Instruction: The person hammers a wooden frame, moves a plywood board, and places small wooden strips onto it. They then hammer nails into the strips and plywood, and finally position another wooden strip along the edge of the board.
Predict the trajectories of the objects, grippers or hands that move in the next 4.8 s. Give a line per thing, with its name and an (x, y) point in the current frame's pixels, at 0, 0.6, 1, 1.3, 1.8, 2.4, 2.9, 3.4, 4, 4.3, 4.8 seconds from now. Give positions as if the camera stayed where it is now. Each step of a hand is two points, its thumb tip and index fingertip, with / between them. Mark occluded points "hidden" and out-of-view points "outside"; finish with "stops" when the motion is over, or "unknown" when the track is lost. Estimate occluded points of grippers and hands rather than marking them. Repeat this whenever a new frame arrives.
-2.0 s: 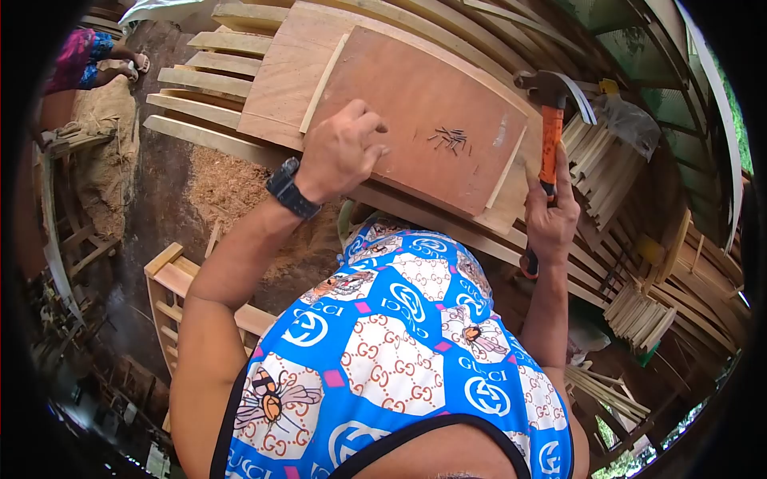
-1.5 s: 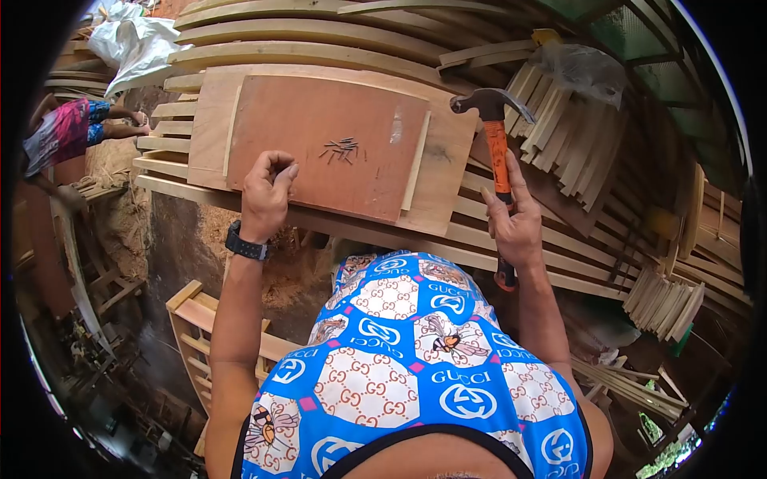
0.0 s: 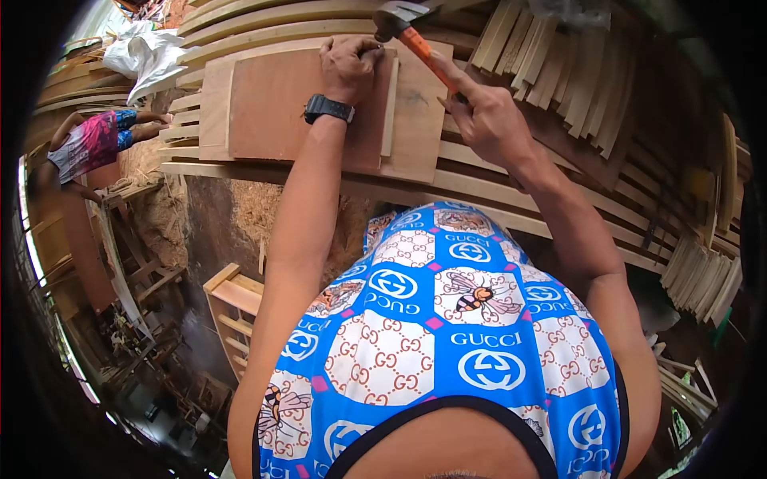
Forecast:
claw hammer with orange and black handle: (441, 69) (478, 109) (475, 105) (483, 103) (467, 95) (469, 94) (476, 54) (448, 51) (391, 72) (374, 60) (371, 69)
left hand: (378, 49)/(380, 47) (403, 56)/(377, 38) (403, 59)/(375, 41) (398, 58)/(376, 41) (396, 58)/(377, 44) (400, 63)/(374, 42) (399, 76)/(375, 54) (376, 73)/(354, 54) (343, 68)/(330, 45) (333, 63)/(319, 40) (337, 61)/(325, 37)
right hand: (453, 102)/(435, 53) (474, 127)/(481, 83) (472, 122)/(484, 78) (476, 117)/(484, 73) (447, 103)/(462, 57) (450, 106)/(459, 65) (484, 79)/(464, 31) (455, 79)/(445, 38) (404, 112)/(386, 60) (383, 100)/(359, 47) (395, 102)/(370, 60)

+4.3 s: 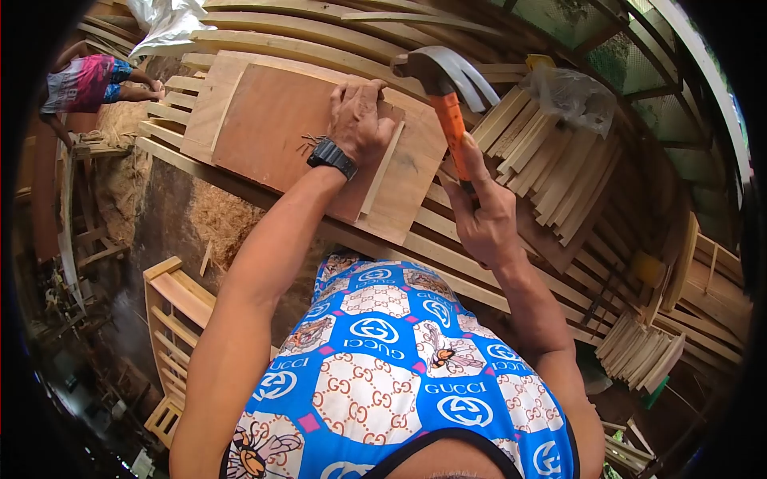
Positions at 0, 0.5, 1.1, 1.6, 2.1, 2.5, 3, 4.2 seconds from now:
claw hammer with orange and black handle: (458, 146) (434, 143) (482, 225) (478, 237) (498, 226) (506, 226) (519, 241) (509, 224)
left hand: (387, 113)/(383, 83) (392, 113)/(390, 83) (411, 115)/(404, 96) (386, 115)/(383, 98) (372, 168)/(375, 159) (405, 171)/(412, 166) (467, 133)/(469, 130) (483, 155)/(487, 151)
right hand: (445, 186)/(455, 130) (444, 183)/(439, 134) (467, 244)/(482, 205) (481, 237)/(494, 224) (463, 223)/(468, 208) (481, 226)/(494, 211) (517, 238)/(525, 236) (498, 237)/(526, 203)

